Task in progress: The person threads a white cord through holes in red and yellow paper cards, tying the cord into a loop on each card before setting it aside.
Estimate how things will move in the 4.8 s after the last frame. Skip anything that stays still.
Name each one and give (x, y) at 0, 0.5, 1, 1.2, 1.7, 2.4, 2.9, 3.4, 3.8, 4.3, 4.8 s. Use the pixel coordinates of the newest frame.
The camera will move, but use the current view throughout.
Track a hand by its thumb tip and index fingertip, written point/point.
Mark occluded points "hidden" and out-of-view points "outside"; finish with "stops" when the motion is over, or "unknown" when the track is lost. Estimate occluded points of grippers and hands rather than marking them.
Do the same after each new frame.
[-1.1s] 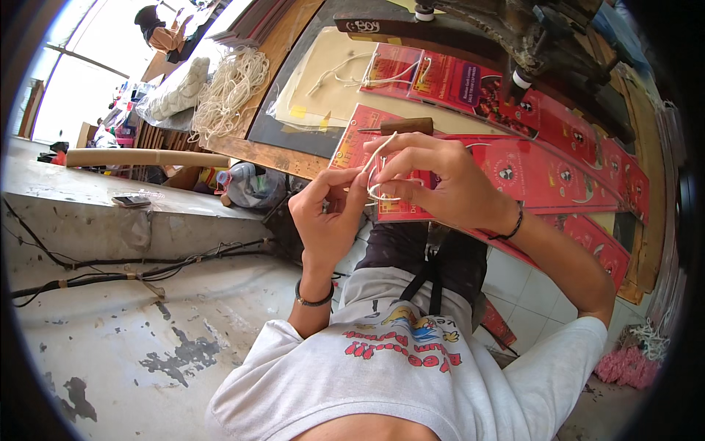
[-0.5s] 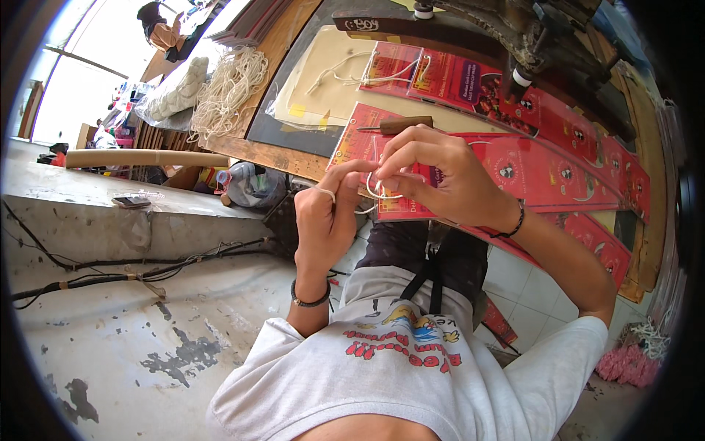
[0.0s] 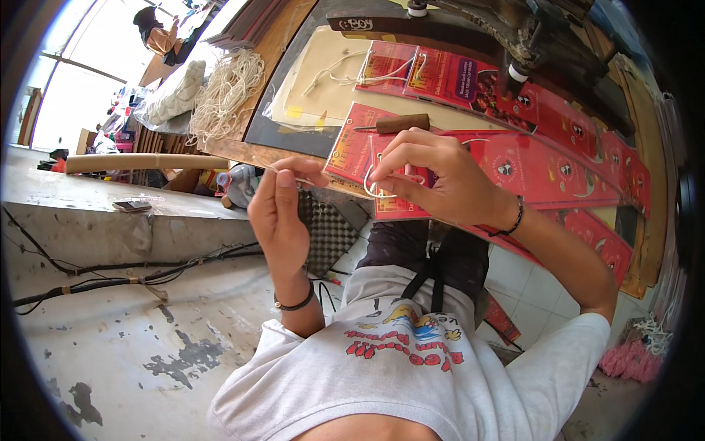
white cord: (366, 185) (368, 188) (382, 184) (382, 183) (386, 180) (379, 190) (387, 177) (381, 167) (382, 174) (389, 171) (399, 175)
left hand: (281, 170)/(313, 159) (339, 173)/(344, 154) (381, 175)/(376, 151) (385, 175)/(379, 149) (388, 177)/(383, 154) (374, 177)/(376, 163) (384, 186)/(388, 172) (366, 177)/(373, 166) (384, 181)/(388, 154) (377, 181)/(380, 169) (390, 204)/(392, 195)
right hand: (383, 188)/(382, 177) (385, 181)/(383, 168) (387, 171)/(384, 160) (388, 169)/(385, 160) (390, 167)/(389, 158) (386, 188)/(383, 161) (400, 154)/(401, 146) (397, 150)/(402, 143) (393, 173)/(394, 163) (395, 151)/(398, 139) (404, 136)/(412, 126)

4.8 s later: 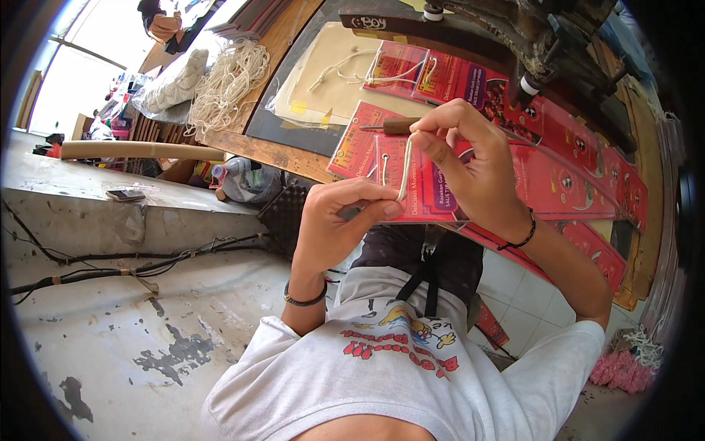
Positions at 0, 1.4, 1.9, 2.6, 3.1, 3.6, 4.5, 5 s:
white cord: (404, 179) (373, 186) (379, 180) (398, 174) (390, 191) (388, 194) (372, 178) (350, 200)
wooden-handled awl: (400, 127) (400, 127) (400, 127) (400, 127) (400, 127) (400, 127) (400, 127) (407, 113)
left hand: (393, 207)/(396, 197) (363, 174)/(370, 163) (368, 181)/(377, 167) (388, 180)/(383, 169) (377, 184)/(382, 177) (377, 181)/(375, 174) (315, 160)/(324, 167) (382, 213)/(387, 232)
right hand: (414, 140)/(422, 131) (389, 201)/(381, 181) (393, 183)/(386, 168) (404, 168)/(406, 158) (399, 190)/(402, 187) (392, 183)/(389, 176) (392, 180)/(393, 180) (421, 146)/(414, 125)

